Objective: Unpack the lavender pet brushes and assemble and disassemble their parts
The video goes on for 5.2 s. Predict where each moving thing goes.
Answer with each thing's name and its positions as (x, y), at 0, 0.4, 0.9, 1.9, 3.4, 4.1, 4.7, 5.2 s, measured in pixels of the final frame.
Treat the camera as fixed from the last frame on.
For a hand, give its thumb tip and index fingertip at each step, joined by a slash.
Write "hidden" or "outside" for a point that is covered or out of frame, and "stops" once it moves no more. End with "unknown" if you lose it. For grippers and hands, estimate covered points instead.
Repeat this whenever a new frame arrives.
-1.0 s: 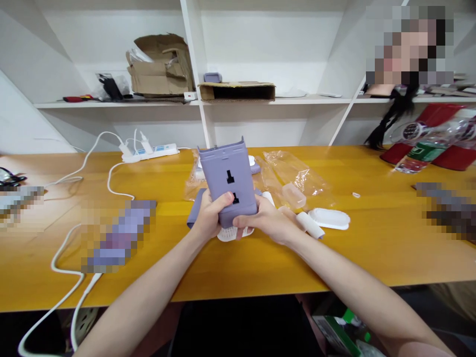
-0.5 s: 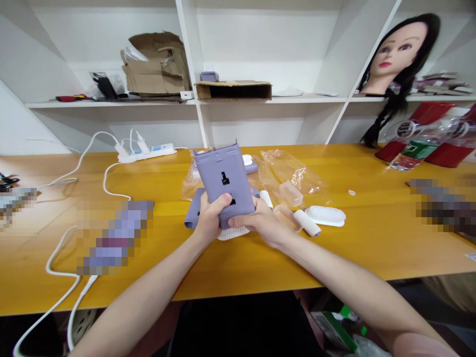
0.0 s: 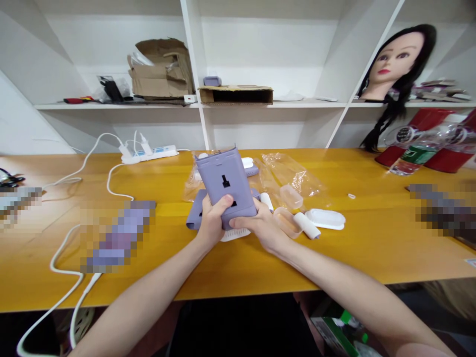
lavender plastic pet brush body: (226, 187) (226, 186) (217, 192) (238, 180) (236, 180) (234, 184) (234, 189) (231, 185)
left hand: (231, 193)/(230, 188) (229, 187)/(228, 185) (248, 196)/(242, 191) (237, 191)/(237, 180) (239, 194)/(232, 176) (243, 192)/(235, 187) (241, 199)/(232, 191) (236, 192)/(230, 188)
right hand: (230, 222)/(232, 203) (229, 224)/(228, 203) (244, 205)/(247, 205) (248, 209)/(251, 193) (236, 217)/(241, 202) (234, 221)/(238, 207) (232, 230)/(234, 212) (233, 222)/(237, 207)

